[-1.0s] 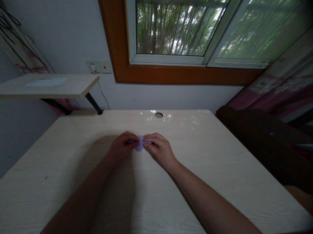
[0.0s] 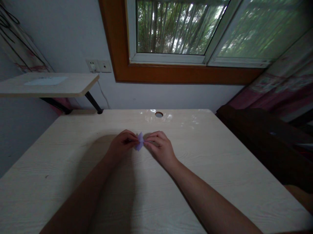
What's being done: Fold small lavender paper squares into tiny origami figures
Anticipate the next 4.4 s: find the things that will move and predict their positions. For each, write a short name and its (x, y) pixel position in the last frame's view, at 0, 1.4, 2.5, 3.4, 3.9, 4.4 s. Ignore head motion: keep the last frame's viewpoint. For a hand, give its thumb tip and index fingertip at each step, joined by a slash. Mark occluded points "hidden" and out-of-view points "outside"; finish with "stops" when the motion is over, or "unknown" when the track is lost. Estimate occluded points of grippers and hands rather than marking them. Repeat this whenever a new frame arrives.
left hand: (138, 143)/(137, 142) (139, 144)/(141, 143) (139, 145)/(141, 145) (140, 144)/(141, 144) (141, 144)/(141, 141) (138, 140)/(140, 134)

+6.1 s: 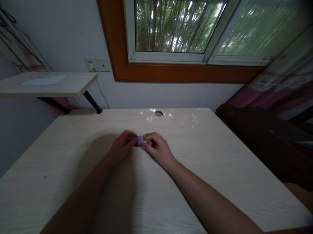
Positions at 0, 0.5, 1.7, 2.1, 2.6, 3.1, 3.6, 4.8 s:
left hand: (137, 140)/(136, 137) (137, 139)/(139, 136) (144, 151)/(143, 138) (138, 142)/(139, 136) (135, 137)/(136, 130) (136, 140)/(137, 133) (136, 146)/(136, 131) (141, 145)/(142, 140)
right hand: (143, 144)/(144, 142) (144, 143)/(145, 139) (146, 140)/(146, 147) (143, 143)/(146, 149) (149, 139)/(145, 133) (144, 149)/(138, 146) (146, 141)/(146, 141) (145, 143)/(147, 146)

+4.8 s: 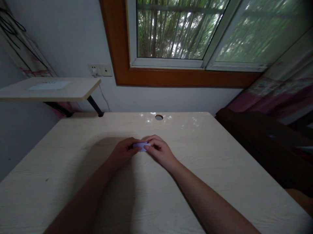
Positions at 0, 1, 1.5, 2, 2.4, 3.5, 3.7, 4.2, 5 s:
right hand: (146, 146)/(147, 150) (148, 143)/(149, 148) (148, 143)/(149, 146) (147, 144)/(148, 139) (147, 144)/(147, 142) (149, 142)/(148, 137) (148, 143)/(148, 136) (147, 144)/(148, 136) (148, 144)/(146, 142)

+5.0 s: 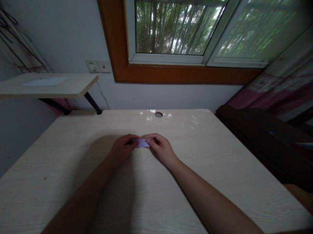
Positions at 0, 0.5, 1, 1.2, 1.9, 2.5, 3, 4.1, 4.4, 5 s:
right hand: (147, 141)/(145, 139) (147, 141)/(145, 139) (147, 141)/(147, 135) (147, 142)/(147, 135) (147, 141)/(146, 137) (142, 148)/(142, 138) (144, 147)/(143, 138) (146, 142)/(147, 135) stops

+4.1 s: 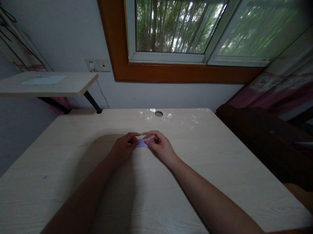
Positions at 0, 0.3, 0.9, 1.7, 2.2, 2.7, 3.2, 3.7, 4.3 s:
left hand: (138, 142)/(140, 136) (141, 147)/(141, 134) (140, 146)/(141, 139) (139, 143)/(139, 137) (138, 143)/(139, 138) (139, 143)/(139, 138) (138, 141)/(139, 136) (140, 146)/(140, 133) (136, 140)/(133, 127)
right hand: (146, 141)/(147, 134) (146, 142)/(146, 135) (146, 142)/(145, 137) (146, 142)/(144, 138) (146, 140)/(145, 141) (146, 140)/(144, 139) (144, 144)/(143, 140) (144, 144)/(143, 140) (146, 141)/(146, 136)

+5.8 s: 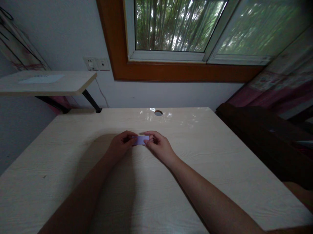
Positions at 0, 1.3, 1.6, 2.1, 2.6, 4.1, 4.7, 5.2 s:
left hand: (137, 139)/(137, 137) (137, 141)/(138, 141) (137, 143)/(137, 143) (139, 145)/(139, 145) (136, 141)/(135, 142) (135, 138)/(134, 140) (129, 132)/(129, 133) (139, 144)/(141, 135)
right hand: (145, 141)/(143, 135) (147, 138)/(144, 138) (144, 142)/(142, 141) (143, 145)/(142, 145) (147, 141)/(145, 142) (148, 137)/(145, 135) (152, 135)/(152, 138) (149, 137)/(149, 140)

